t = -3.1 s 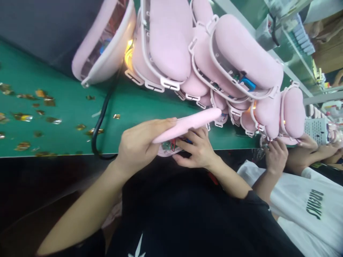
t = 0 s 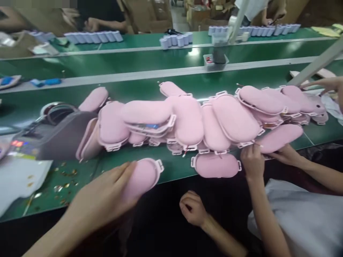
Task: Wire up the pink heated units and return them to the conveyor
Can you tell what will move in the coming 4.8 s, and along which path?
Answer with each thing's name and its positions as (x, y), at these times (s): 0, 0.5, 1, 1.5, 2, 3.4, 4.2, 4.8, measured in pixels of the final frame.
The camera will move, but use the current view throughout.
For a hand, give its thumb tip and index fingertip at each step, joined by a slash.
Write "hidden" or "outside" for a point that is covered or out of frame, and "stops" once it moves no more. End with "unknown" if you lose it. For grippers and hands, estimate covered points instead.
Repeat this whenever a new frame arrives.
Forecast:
pink oval heated unit: (140, 178) (118, 173) (106, 173) (99, 175) (97, 176) (104, 176) (97, 180) (97, 179)
left hand: (144, 175)/(142, 161) (113, 178)/(120, 164) (92, 173)/(110, 163) (92, 173)/(111, 163) (93, 174)/(112, 163) (93, 175)/(113, 164) (87, 175)/(101, 166) (91, 190)/(93, 174)
right hand: (199, 163)/(198, 157) (151, 167)/(150, 157) (108, 190)/(120, 184) (118, 177)/(117, 178) (112, 188)/(115, 185) (126, 191)/(124, 186) (124, 164)/(125, 163) (123, 180)/(121, 181)

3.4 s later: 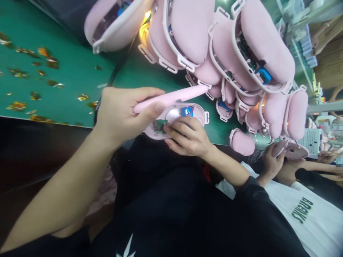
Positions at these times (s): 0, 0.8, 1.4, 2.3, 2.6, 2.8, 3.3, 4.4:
pink oval heated unit: (174, 111) (168, 111) (182, 115) (180, 110) stops
left hand: (164, 100)/(166, 95) (153, 95)/(168, 91) (179, 127)/(172, 100) (169, 110)/(174, 101) (168, 112)/(173, 102) (168, 111)/(173, 103) (168, 113)/(173, 105) (163, 118)/(170, 107)
right hand: (166, 138)/(160, 131) (176, 104)/(169, 102) (170, 124)/(162, 123) (163, 123)/(165, 122) (169, 121)/(165, 123) (167, 123)/(165, 122) (170, 125)/(165, 124) (170, 125)/(163, 122)

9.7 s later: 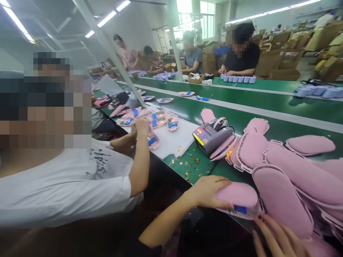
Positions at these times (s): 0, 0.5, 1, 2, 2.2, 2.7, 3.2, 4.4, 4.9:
pink oval heated unit: (238, 199) (227, 188) (226, 187) (224, 189) (224, 190) (222, 191) (225, 191) (226, 187) (225, 191)
left hand: (235, 208)/(232, 183) (220, 178)/(225, 173) (222, 188)/(222, 177) (219, 183)/(220, 175) (220, 184)/(220, 176) (219, 191)/(220, 180) (222, 196)/(221, 181) (222, 191)/(221, 177) (218, 189)/(219, 177)
right hand: (255, 225)/(249, 213) (223, 204)/(224, 201) (213, 196)/(211, 200) (223, 198)/(219, 196) (225, 200)/(219, 196) (224, 207)/(218, 206) (226, 206)/(220, 205) (225, 209)/(221, 211) (225, 226)/(222, 210)

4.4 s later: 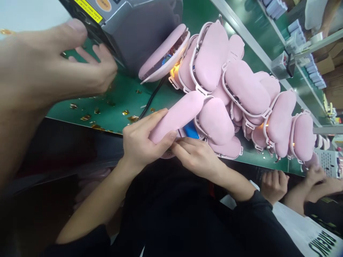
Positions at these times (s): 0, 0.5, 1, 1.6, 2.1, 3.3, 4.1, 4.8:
pink oval heated unit: (178, 124) (175, 128) (170, 130) (180, 133) (183, 135) (183, 134) (184, 132) (178, 120)
left hand: (173, 131)/(170, 110) (166, 128)/(165, 110) unknown
right hand: (178, 148)/(172, 150) (176, 161)/(172, 149) (179, 127)/(175, 126) (179, 140)/(174, 143) (180, 142)/(173, 140) (184, 136)/(178, 140) (184, 138)/(177, 138) (178, 132)/(166, 132)

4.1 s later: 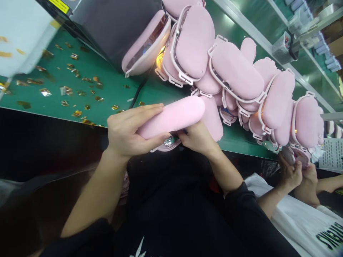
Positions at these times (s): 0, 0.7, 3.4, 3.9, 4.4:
pink oval heated unit: (212, 119) (212, 119) (221, 118) (215, 115) (221, 116)
pink oval heated unit: (171, 122) (166, 110) (172, 123) (178, 123) (175, 125)
left hand: (169, 132)/(167, 108) (166, 118)/(163, 96) (167, 134)/(168, 114) (176, 135)/(176, 110) (172, 134)/(175, 113)
right hand: (175, 129)/(168, 129) (168, 124)/(157, 125) (222, 133)/(223, 114) (203, 136)/(215, 112) (211, 134)/(217, 114)

